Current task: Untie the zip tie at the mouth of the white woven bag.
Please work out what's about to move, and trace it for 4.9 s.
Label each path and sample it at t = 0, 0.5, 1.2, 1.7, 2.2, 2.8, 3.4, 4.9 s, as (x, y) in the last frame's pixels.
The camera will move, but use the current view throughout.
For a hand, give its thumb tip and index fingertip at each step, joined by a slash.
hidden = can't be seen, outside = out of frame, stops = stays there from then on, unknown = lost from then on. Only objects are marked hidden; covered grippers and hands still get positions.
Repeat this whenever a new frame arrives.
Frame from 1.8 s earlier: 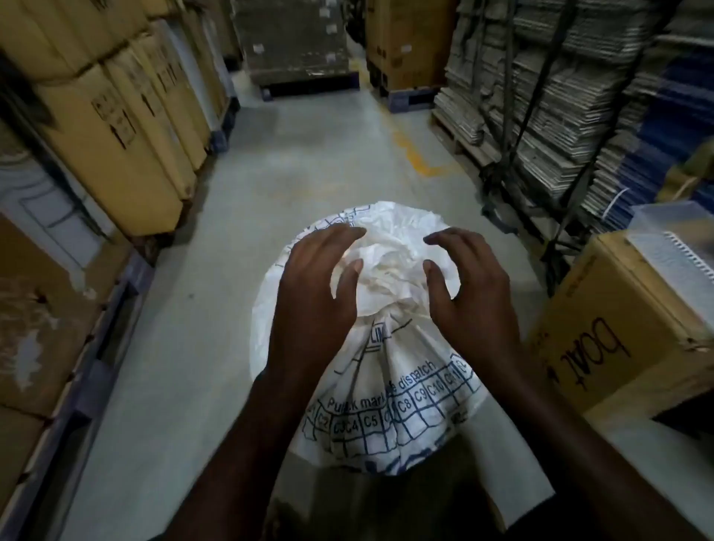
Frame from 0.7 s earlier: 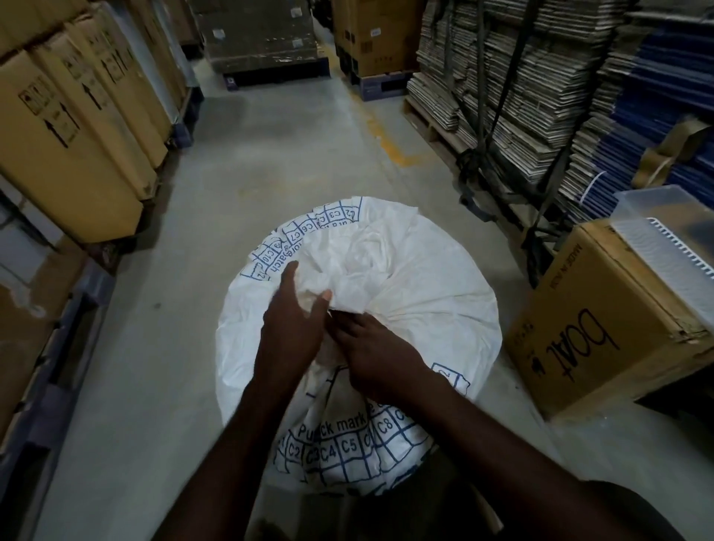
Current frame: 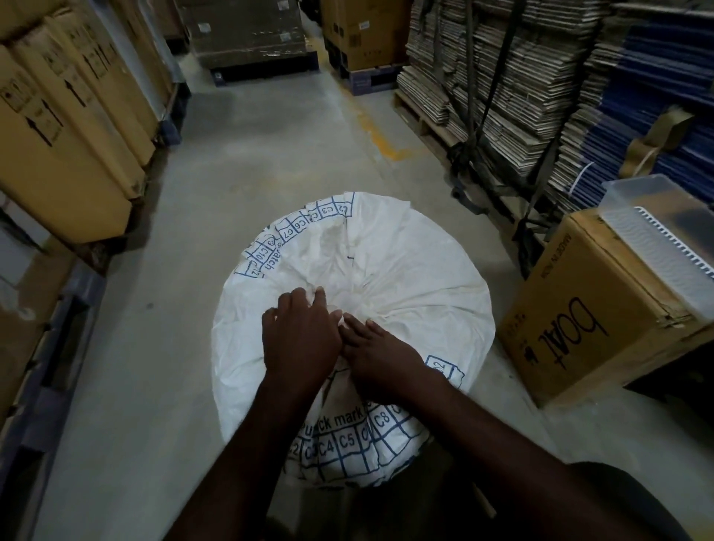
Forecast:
black zip tie: hidden hidden hidden hidden hidden (323, 316) (323, 316) (355, 318)
left hand: (332, 309)/(316, 290) (345, 332)/(341, 306) (344, 322)/(329, 311) (355, 316)/(349, 275) (391, 347)/(391, 334) (341, 325)/(333, 298) (390, 359)/(404, 316) (374, 313)/(369, 306)
right hand: (352, 367)/(329, 329) (336, 246)/(364, 238) (391, 334)/(368, 302) (391, 330)/(375, 301) (362, 288)/(339, 269) (363, 299)/(359, 288) (374, 309)/(373, 284) (375, 299)/(368, 286)

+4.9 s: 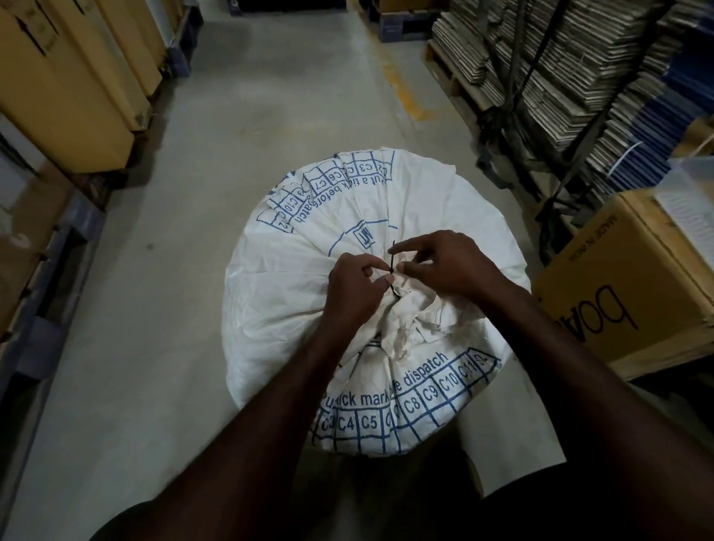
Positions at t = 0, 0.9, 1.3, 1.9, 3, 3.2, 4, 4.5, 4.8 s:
white woven bag with blue print: (375, 299) (375, 298) (375, 298) (375, 298) (375, 298) (375, 298) (368, 303) (366, 307) (358, 291)
black zip tie: (393, 274) (395, 283) (395, 280) (397, 281) (398, 283) (390, 267) (326, 321) (479, 477) (655, 479)
left hand: (391, 277)/(387, 269) (394, 280)/(394, 261) (406, 272)/(397, 264) (392, 278)/(389, 277) (375, 282)/(378, 283) (364, 261)/(368, 264) (332, 292)/(338, 291) (389, 337)/(393, 337) (424, 309)/(436, 302)
right hand: (396, 262)/(389, 246) (414, 259)/(404, 263) (410, 259)/(397, 255) (406, 267)/(393, 266) (393, 265)/(390, 256) (392, 245)/(384, 238) (450, 300)/(450, 260) (384, 261)/(379, 204) (463, 238)/(439, 236)

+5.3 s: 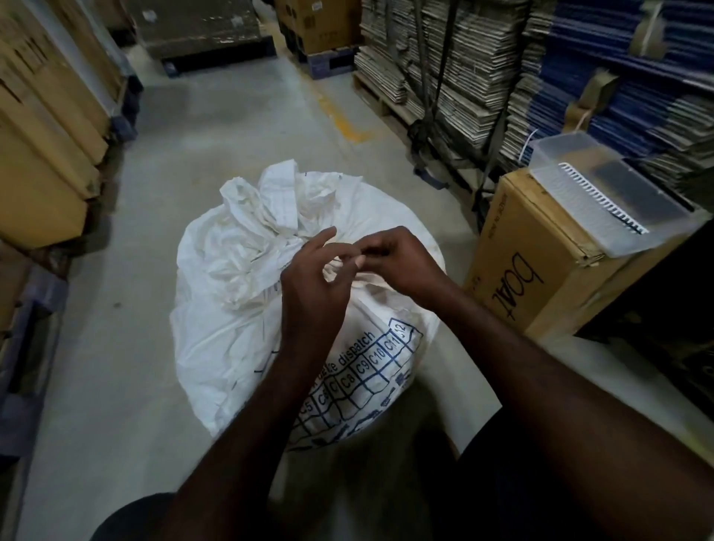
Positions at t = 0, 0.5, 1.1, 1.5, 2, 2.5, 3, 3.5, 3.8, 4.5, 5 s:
black zip tie: (357, 257) (416, 211) (401, 226) (391, 222) (469, 242) (701, 211) outside (691, 180) (632, 178) (613, 193) (645, 211)
left hand: (354, 259)/(356, 249) (334, 252)/(329, 229) (403, 257)/(407, 265) (406, 244)/(408, 239) (426, 209)/(429, 211) (622, 223)/(620, 212) (636, 228)/(629, 219) (589, 239)/(594, 229) (546, 231)/(555, 223) (510, 253)/(522, 249) (445, 256)/(463, 250)
right hand: (352, 263)/(348, 258) (425, 210)/(421, 207) (409, 238)/(405, 226) (427, 259)/(418, 256) (515, 282)/(505, 278) (703, 219)/outside (669, 206)/(665, 206) (658, 189)/(668, 192) (629, 186)/(626, 193) (599, 204)/(615, 195) (492, 215)/(480, 222)

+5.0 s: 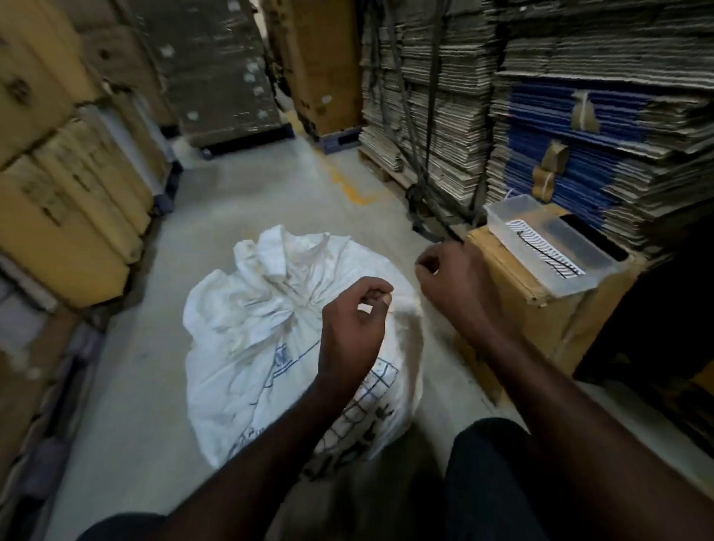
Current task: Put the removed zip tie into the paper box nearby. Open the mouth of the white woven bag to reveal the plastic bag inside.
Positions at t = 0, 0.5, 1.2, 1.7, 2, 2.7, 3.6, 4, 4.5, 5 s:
white woven bag with blue print: (301, 348) (301, 348) (307, 349) (313, 352) (316, 352) (316, 352) (319, 348) (324, 344) (322, 336) (335, 340)
left hand: (382, 299)/(393, 295) (218, 344)/(222, 337) (241, 293)/(241, 288) (248, 327)/(232, 300) (281, 313)/(236, 300) (291, 346)/(266, 302) (280, 329)/(284, 320) (286, 345)/(271, 341) (258, 331)/(261, 303) (286, 353)/(251, 303)
right hand: (423, 268)/(416, 273) (288, 326)/(284, 332) (252, 302)/(243, 281) (324, 298)/(327, 301) (345, 351)/(342, 341) (304, 334)/(299, 296) (295, 313)/(280, 314) (318, 271)/(296, 253) (280, 301)/(268, 268) (345, 388)/(358, 320)

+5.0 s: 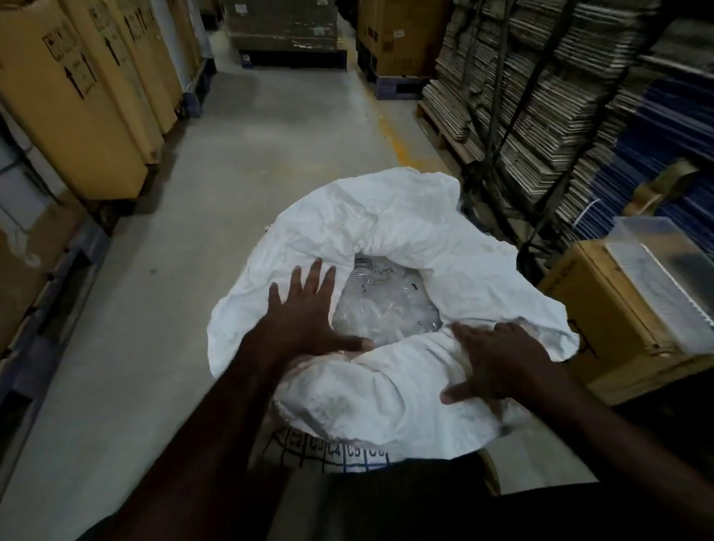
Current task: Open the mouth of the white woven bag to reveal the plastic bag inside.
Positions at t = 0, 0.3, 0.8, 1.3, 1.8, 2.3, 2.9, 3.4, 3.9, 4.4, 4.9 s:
white woven bag with blue print: (386, 319) (383, 319) (380, 314) (374, 304) (383, 330) (399, 370) (398, 368) (397, 370) (390, 360) (394, 355) (386, 351)
left hand: (377, 341)/(329, 262) (362, 318)/(345, 261) (360, 298)/(351, 250) (315, 279)/(293, 223) (377, 363)/(344, 290) (375, 475)/(373, 391) (367, 448)/(379, 379) (394, 438)/(392, 366) (363, 432)/(374, 403) (408, 471)/(394, 414) (354, 430)/(374, 416)
right hand: (436, 398)/(451, 316) (418, 371)/(434, 313) (418, 264)/(398, 235) (444, 244)/(431, 210) (397, 369)/(388, 325) (404, 503)/(398, 392) (414, 432)/(407, 397) (426, 407)/(407, 376) (412, 439)/(392, 399) (415, 437)/(410, 411) (450, 455)/(427, 355)

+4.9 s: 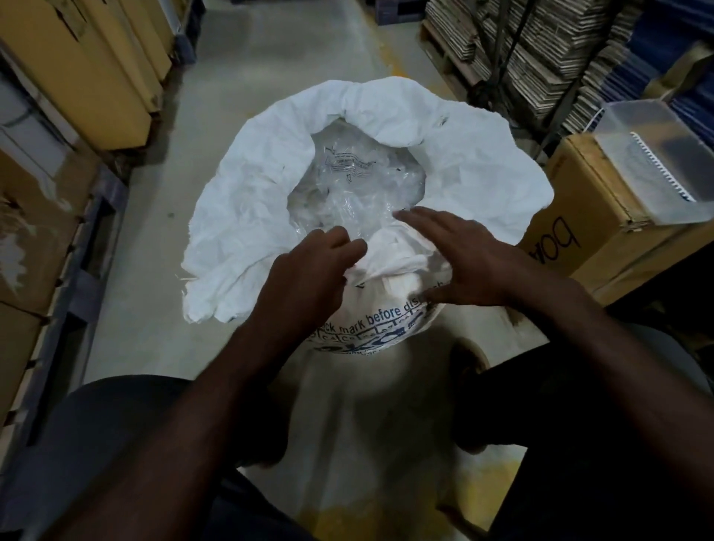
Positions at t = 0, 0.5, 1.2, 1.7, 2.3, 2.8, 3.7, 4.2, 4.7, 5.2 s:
white woven bag with blue print: (361, 214) (359, 212) (362, 210) (353, 208) (368, 208) (376, 210) (382, 210) (375, 203) (373, 205) (369, 200)
left hand: (339, 280)/(352, 263) (414, 260)/(382, 237) (433, 265)/(399, 253) (410, 264)/(410, 241) (462, 216)/(447, 193) (490, 249)/(485, 224) (529, 176)/(527, 142) (532, 152)/(496, 176) (481, 203)/(518, 170) (509, 152)/(520, 141)
right hand: (421, 299)/(399, 218) (422, 252)/(396, 227) (439, 220)/(434, 209) (464, 205)/(495, 199) (466, 184)/(496, 155) (504, 192)/(518, 184) (563, 152)/(525, 196) (533, 166)/(551, 156) (543, 212)/(522, 198) (515, 165)/(510, 143)

